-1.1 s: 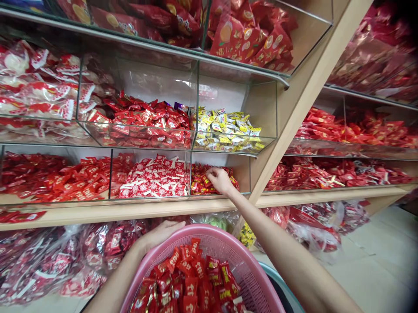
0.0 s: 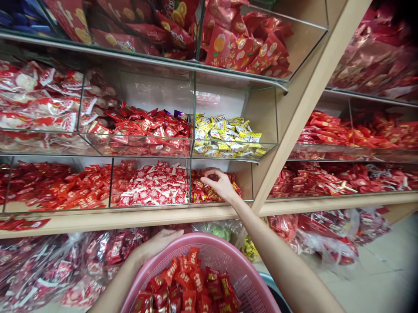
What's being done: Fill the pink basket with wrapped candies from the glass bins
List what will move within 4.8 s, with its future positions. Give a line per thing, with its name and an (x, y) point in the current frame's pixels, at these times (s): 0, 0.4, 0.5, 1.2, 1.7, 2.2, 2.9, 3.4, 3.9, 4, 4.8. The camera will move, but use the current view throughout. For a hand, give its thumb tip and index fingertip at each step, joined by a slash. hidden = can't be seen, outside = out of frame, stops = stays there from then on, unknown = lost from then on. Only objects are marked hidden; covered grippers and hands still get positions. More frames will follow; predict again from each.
pink plastic basket: (199, 297) (200, 303) (200, 304) outside outside outside outside outside outside outside outside
handful of red and yellow wrapped candies: hidden hidden hidden (212, 192) (216, 181) (217, 271) (217, 280) (215, 277) (215, 277) (215, 277) hidden
right hand: (202, 180)/(204, 177) (207, 186)/(212, 185) (207, 188)/(212, 187) (207, 190)/(214, 188) (211, 181)/(217, 184) (220, 272)/(223, 267) (227, 291)/(228, 281) (224, 305)/(219, 283) (218, 195)/(217, 190) (218, 198)/(217, 194) (219, 190)/(215, 184)

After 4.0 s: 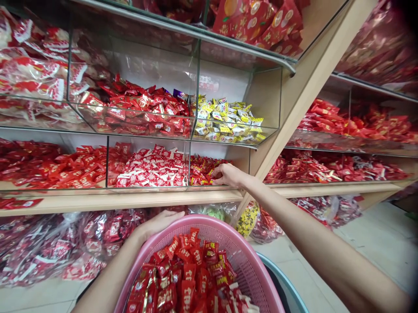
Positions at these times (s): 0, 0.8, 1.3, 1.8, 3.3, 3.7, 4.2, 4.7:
handful of red and yellow wrapped candies: hidden hidden hidden (211, 173) (214, 231) (211, 246) hidden hidden
right hand: (215, 182)/(213, 179) (216, 175)/(212, 170) (215, 175)/(207, 171) (208, 177)/(214, 176) (214, 239)/(215, 235) (214, 258)/(213, 247) unknown

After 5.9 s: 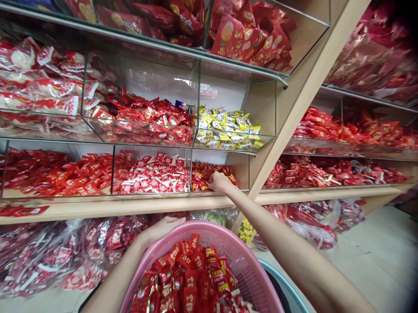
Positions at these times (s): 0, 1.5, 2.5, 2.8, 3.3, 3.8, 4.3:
pink plastic basket: (201, 289) (200, 288) (201, 287) (200, 287) (202, 295) (202, 299) (201, 298)
handful of red and yellow wrapped candies: hidden hidden hidden hidden (210, 181) (209, 180) (216, 222)
right hand: (211, 187)/(209, 184) (206, 190)/(207, 184) (214, 188)/(205, 183) (210, 189)/(206, 184) (209, 188)/(208, 185) (207, 185)/(210, 184) (217, 228)/(218, 224)

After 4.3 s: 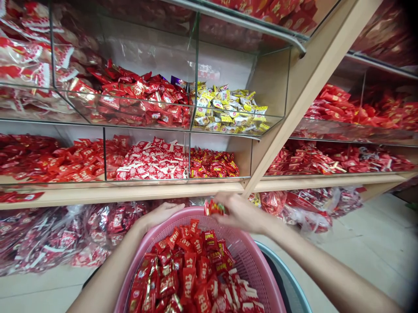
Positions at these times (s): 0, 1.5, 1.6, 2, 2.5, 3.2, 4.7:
pink plastic basket: (199, 278) (199, 278) (199, 277) (199, 271) (198, 269) (198, 267) (197, 281)
handful of red and yellow wrapped candies: (215, 209) (206, 231) stops
handful of red and yellow wrapped candies: hidden hidden hidden hidden hidden (197, 168) (227, 246)
right hand: (215, 214)/(217, 211) (222, 233)/(220, 225) (220, 212)/(219, 209) (197, 168)/(195, 165) (198, 167)/(198, 167) (195, 169)/(197, 170) (238, 261)/(226, 258)

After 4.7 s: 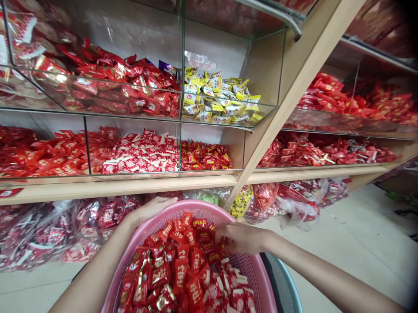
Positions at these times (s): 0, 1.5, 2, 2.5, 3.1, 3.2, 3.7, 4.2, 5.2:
pink plastic basket: (188, 271) (191, 266) (191, 256) (192, 256) (193, 259) (192, 261) (191, 266) (192, 259) (194, 227)
handful of red and yellow wrapped candies: hidden hidden hidden hidden (193, 159) (195, 155) (212, 230) (203, 231) hidden
left hand: (178, 199)/(182, 209) (178, 199)/(183, 208) (178, 198)/(181, 210) (178, 199)/(181, 207) (179, 199)/(182, 208) (179, 198)/(182, 208) (179, 199)/(181, 209) (181, 198)/(183, 209) (190, 193)/(194, 204)
right hand: (229, 251)/(218, 248) (207, 166)/(202, 167) (201, 169)/(195, 167) (191, 165)/(195, 162) (190, 163)/(196, 164) (193, 156)/(200, 160) (211, 237)/(212, 229) (227, 219)/(226, 210) unknown

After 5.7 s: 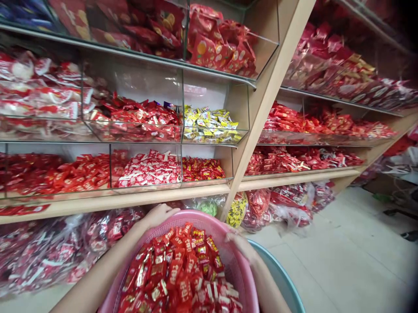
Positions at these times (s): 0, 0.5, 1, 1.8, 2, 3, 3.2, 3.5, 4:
pink plastic basket: (180, 276) (168, 280) (179, 254) (175, 263) (173, 269) (171, 284) stops
handful of red and yellow wrapped candies: hidden hidden hidden (217, 170) (218, 167) (192, 235) (191, 238) (190, 237) hidden
left hand: (180, 211)/(173, 221) (162, 217)/(152, 229) (166, 214)/(157, 227) stops
right hand: (226, 241)/(214, 228) (210, 227)/(206, 216) (218, 170)/(216, 168) (219, 173)/(217, 168) (223, 168)/(218, 168) (194, 231)/(187, 229) (195, 234)/(188, 230) (193, 233)/(188, 230) (189, 230)/(187, 230)

